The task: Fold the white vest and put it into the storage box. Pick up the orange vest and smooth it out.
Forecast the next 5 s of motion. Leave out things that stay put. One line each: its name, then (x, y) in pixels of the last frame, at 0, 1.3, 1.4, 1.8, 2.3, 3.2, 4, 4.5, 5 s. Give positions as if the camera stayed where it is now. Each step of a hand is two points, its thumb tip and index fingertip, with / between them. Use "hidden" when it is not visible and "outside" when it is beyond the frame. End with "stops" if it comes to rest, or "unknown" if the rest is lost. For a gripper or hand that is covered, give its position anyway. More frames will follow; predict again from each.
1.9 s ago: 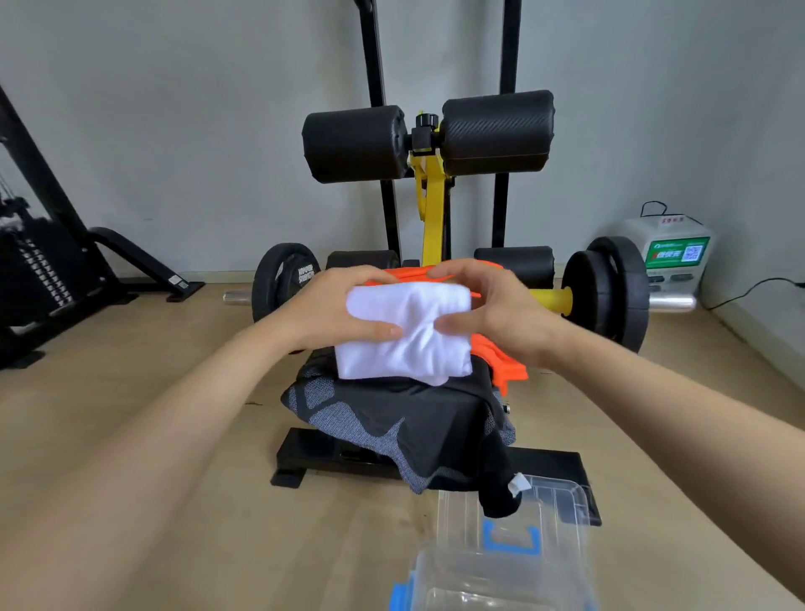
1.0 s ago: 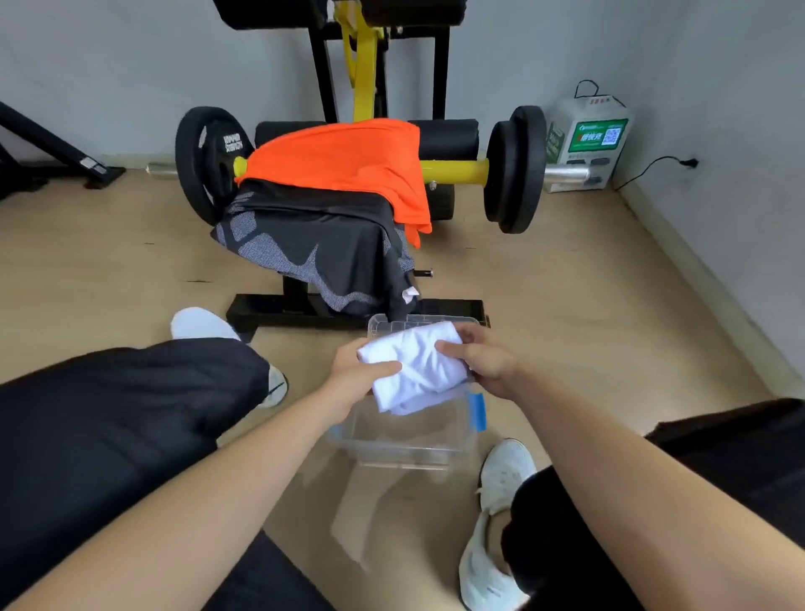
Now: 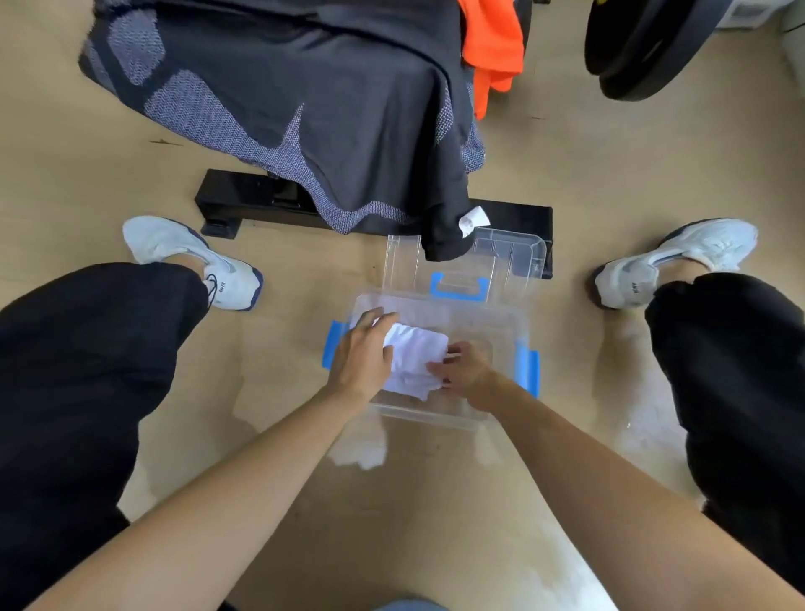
orange vest: (491, 44) (491, 44) (491, 44) (491, 44) outside outside (596, 50) (484, 112) (552, 156)
left hand: (381, 351)/(395, 318) (396, 307)/(403, 276) (397, 269)/(408, 236) outside outside unknown
right hand: (423, 369)/(442, 360) (478, 280)/(478, 289) (490, 233)/(493, 245) (464, 18)/outside outside unknown

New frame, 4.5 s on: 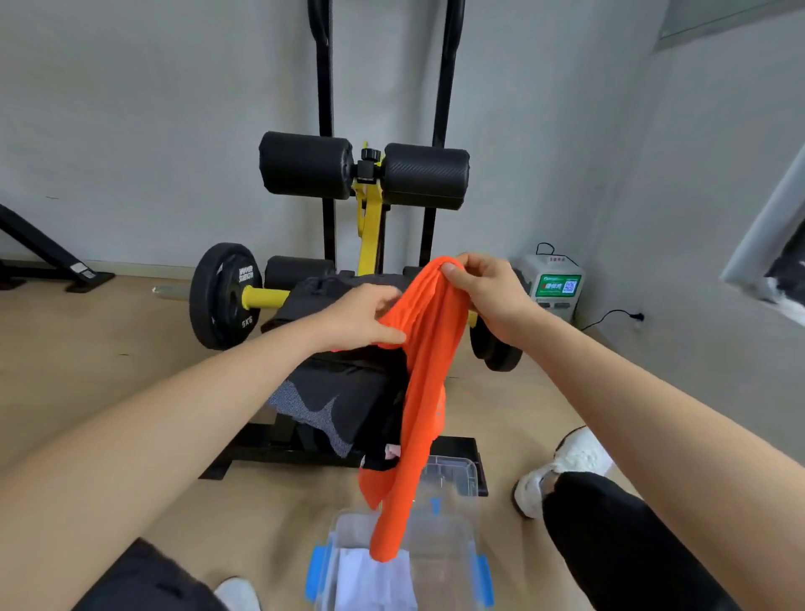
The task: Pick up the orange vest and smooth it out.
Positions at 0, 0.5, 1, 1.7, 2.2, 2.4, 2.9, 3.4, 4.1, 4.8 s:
orange vest: (421, 391) (462, 408) (454, 426) (451, 448) (469, 444) (485, 442) (472, 430) (459, 433) (467, 415) (486, 383)
left hand: (408, 340)/(409, 322) (420, 296)/(422, 294) (471, 300)/(467, 301) (466, 335)/(477, 326) (492, 320)/(486, 325) (505, 317)/(499, 320) (492, 283)/(491, 295) (460, 272)/(458, 283) (400, 283)/(402, 288) (451, 229)/(455, 245)
right hand: (443, 266)/(447, 280) (490, 306)/(495, 318) (470, 322)/(468, 316) (493, 333)/(487, 322) (497, 343)/(497, 351) (512, 328)/(512, 335) (505, 350)/(508, 345) (476, 404)/(482, 399) (544, 313)/(544, 304) (590, 274)/(603, 241)

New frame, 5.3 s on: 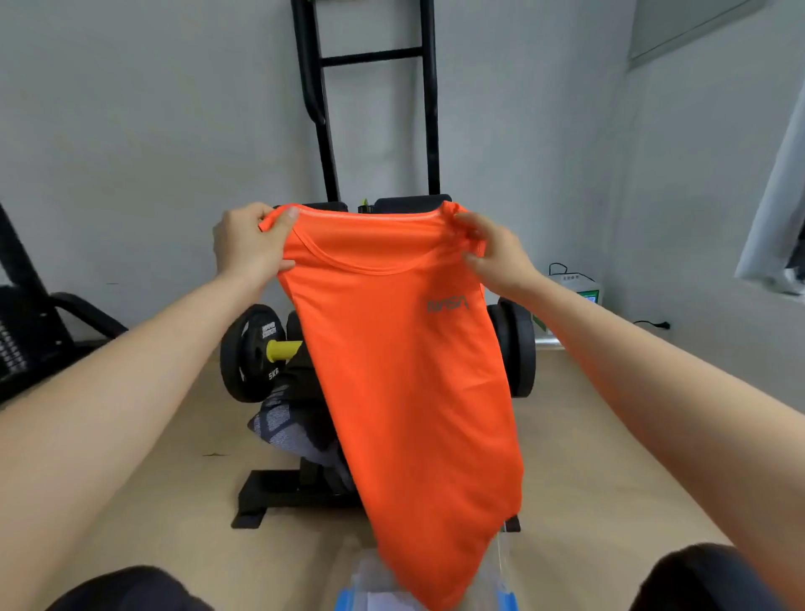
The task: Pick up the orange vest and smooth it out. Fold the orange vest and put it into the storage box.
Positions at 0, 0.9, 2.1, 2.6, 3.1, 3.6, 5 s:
orange vest: (413, 384) (355, 402) (354, 413) (347, 420) (339, 425) (335, 429) (339, 422)
left hand: (292, 205)/(285, 229) (261, 295)/(261, 297) (288, 376)/(284, 378) (281, 364)/(293, 374) (263, 399)/(260, 395) (248, 412)/(247, 417) (262, 387)/(257, 366)
right hand: (475, 258)/(456, 222) (394, 288)/(382, 271) (323, 372)/(320, 364) (316, 400)/(312, 373) stops

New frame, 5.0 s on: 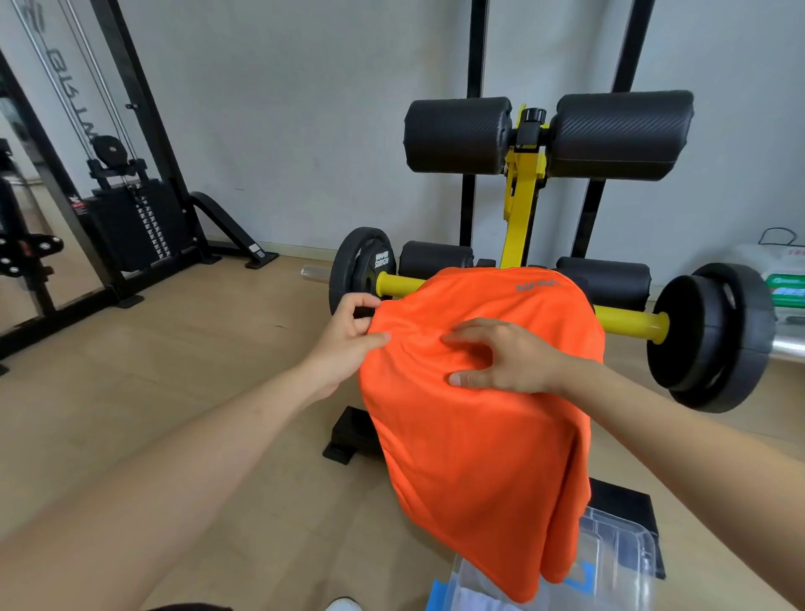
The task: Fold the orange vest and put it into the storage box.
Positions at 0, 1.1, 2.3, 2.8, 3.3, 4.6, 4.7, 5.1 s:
orange vest: (482, 409) (484, 395) (477, 381) (477, 381) (477, 376) (493, 396) (494, 395) (483, 394)
left hand: (386, 338)/(383, 310) (413, 295)/(417, 319) (395, 294)/(390, 279) (417, 279)/(409, 285) (426, 275)/(424, 263) (414, 317)/(409, 296) (424, 310)/(424, 300) (414, 302)/(417, 299)
right hand: (452, 380)/(445, 338) (542, 286)/(540, 281) (511, 253)/(514, 244) (512, 251)/(522, 255) (537, 262)/(547, 271) (584, 318)/(600, 313) (584, 312)/(599, 309) (568, 283)/(558, 278)

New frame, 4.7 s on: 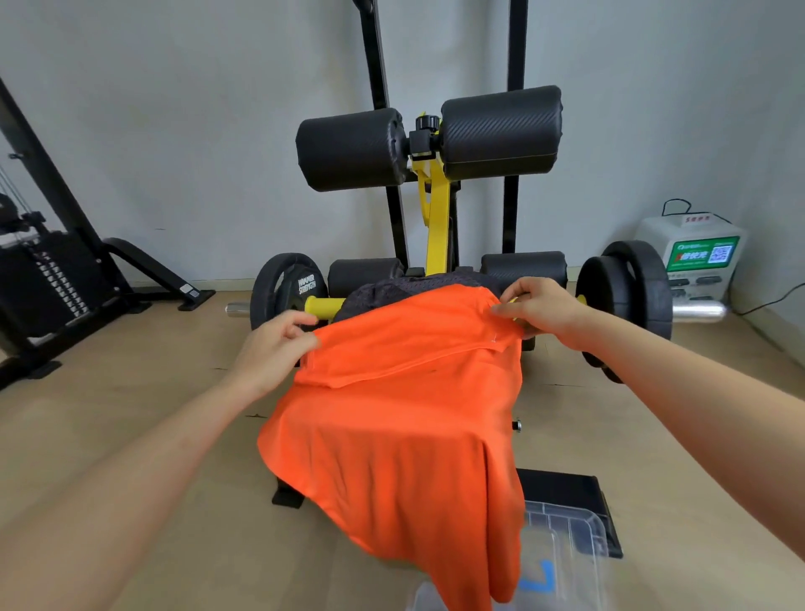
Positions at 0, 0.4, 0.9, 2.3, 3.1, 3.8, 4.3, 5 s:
orange vest: (409, 416) (408, 413) (399, 403) (409, 411) (434, 410) (457, 431) (464, 439) (454, 431)
left hand: (317, 340)/(323, 327) (324, 328)/(330, 324) (308, 303)/(313, 299) (343, 362)/(347, 357) (468, 415)/(462, 386) (495, 415)/(491, 390) (590, 402)/(591, 398) (594, 444)/(547, 444)
right hand: (487, 313)/(502, 307) (473, 285)/(465, 281) (477, 259)/(473, 261) (511, 311)/(511, 305) (508, 348)/(507, 349) (590, 447)/(584, 430) (615, 479)/(605, 454) (593, 430)/(567, 404)

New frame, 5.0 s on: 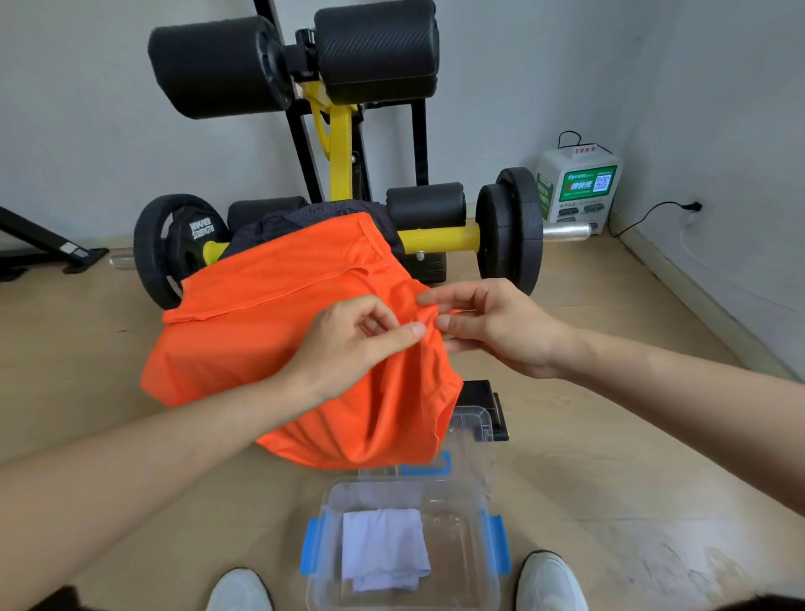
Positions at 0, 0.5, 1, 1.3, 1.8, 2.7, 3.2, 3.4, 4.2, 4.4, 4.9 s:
orange vest: (314, 338) (280, 342) (281, 345) (283, 341) (300, 343) (294, 330) (280, 334) (275, 335) (283, 328) (278, 329) (280, 323)
left hand: (424, 329)/(398, 339) (353, 349)/(354, 349) (346, 321)/(348, 311) (360, 354)/(357, 330) (313, 415)/(320, 410) (283, 295)/(280, 290) (262, 334)/(249, 314) (227, 342)/(216, 346) (184, 299)/(175, 281) (207, 320)/(208, 308) (343, 397)/(322, 388)
right hand: (438, 324)/(420, 305) (393, 321)/(374, 287) (338, 351)/(339, 331) (345, 311)/(355, 318) (404, 239)/(408, 252) (387, 278)/(388, 270) (296, 291)/(332, 275) (315, 286)/(349, 276) (349, 273)/(341, 229) (348, 301)/(352, 282) (378, 372)/(382, 352)

